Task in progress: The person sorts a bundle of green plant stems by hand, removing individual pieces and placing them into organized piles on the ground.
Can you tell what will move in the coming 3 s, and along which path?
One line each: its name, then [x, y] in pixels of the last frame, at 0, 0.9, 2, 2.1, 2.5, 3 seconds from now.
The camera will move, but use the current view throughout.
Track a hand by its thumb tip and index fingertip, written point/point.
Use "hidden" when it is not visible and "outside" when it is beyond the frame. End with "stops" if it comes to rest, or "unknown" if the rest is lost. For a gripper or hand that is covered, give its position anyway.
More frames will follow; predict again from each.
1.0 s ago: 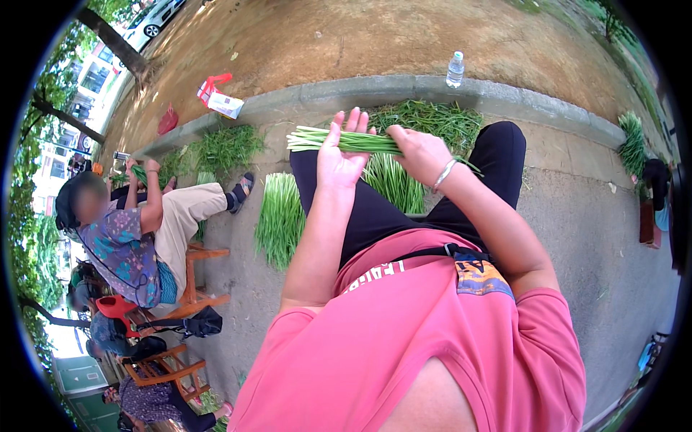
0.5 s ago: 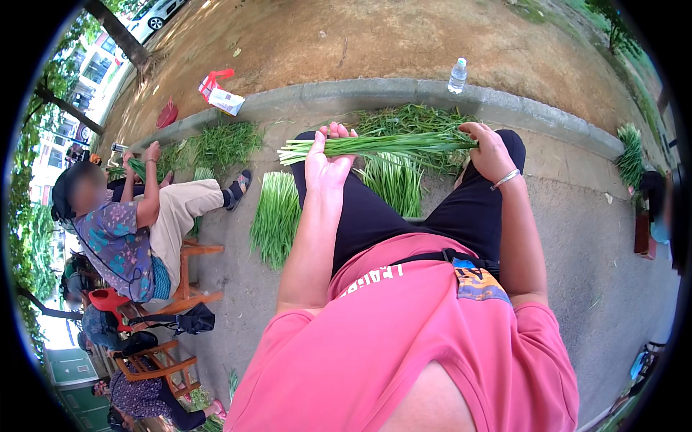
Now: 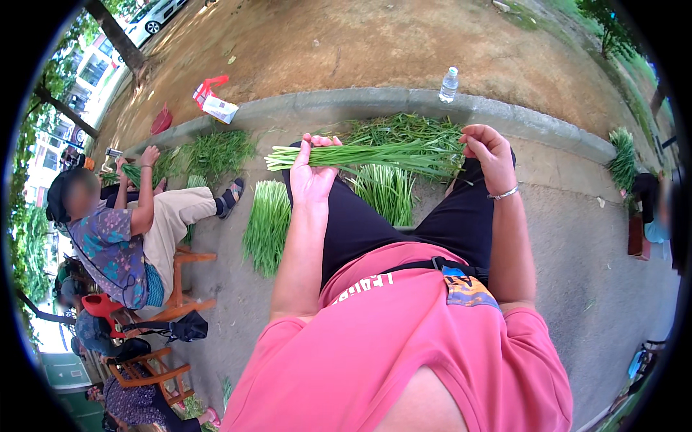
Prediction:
left hand: [304, 139]/[307, 137] [297, 140]/[300, 135] [310, 142]/[314, 140] [313, 142]/[317, 141] [298, 148]/[303, 147] [295, 150]/[299, 149]
right hand: [470, 139]/[464, 132] [443, 162]/[441, 161] [420, 165]/[423, 164] [423, 162]/[426, 162] [456, 132]/[457, 131] [471, 131]/[471, 124]

